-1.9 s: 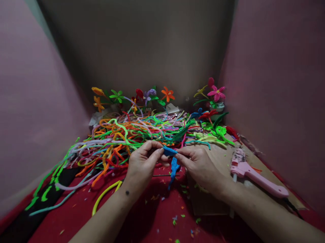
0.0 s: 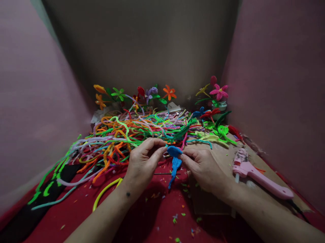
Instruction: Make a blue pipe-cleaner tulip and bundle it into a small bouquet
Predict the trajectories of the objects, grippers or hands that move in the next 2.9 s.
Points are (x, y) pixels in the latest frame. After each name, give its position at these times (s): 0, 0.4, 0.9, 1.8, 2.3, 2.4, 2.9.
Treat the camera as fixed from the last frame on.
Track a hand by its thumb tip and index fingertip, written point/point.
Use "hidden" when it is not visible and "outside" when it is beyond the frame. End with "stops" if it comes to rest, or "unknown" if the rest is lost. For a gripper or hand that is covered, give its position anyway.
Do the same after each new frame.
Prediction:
blue pipe-cleaner petal: (174, 151) (174, 154) (173, 155) (174, 147) (173, 148) (173, 149) (168, 144)
left hand: (167, 147)/(167, 147) (168, 151)/(169, 153) (167, 152)/(168, 155) (178, 154)/(181, 161) (179, 156)/(179, 158) (179, 157)/(180, 158) (176, 154)/(176, 153)
right hand: (181, 154)/(185, 167) (179, 157)/(178, 168) (180, 159)/(190, 169) (179, 153)/(183, 153) (178, 160)/(182, 155) (178, 160)/(183, 154) (199, 167)/(196, 158)

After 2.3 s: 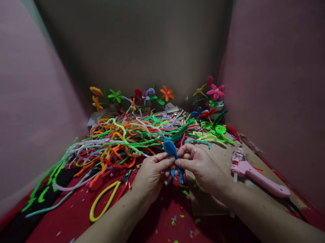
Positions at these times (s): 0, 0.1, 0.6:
blue pipe-cleaner petal: (171, 149) (171, 150) (165, 146)
right hand: (175, 162)/(180, 156) (175, 162)/(180, 155) (197, 168)/(193, 159)

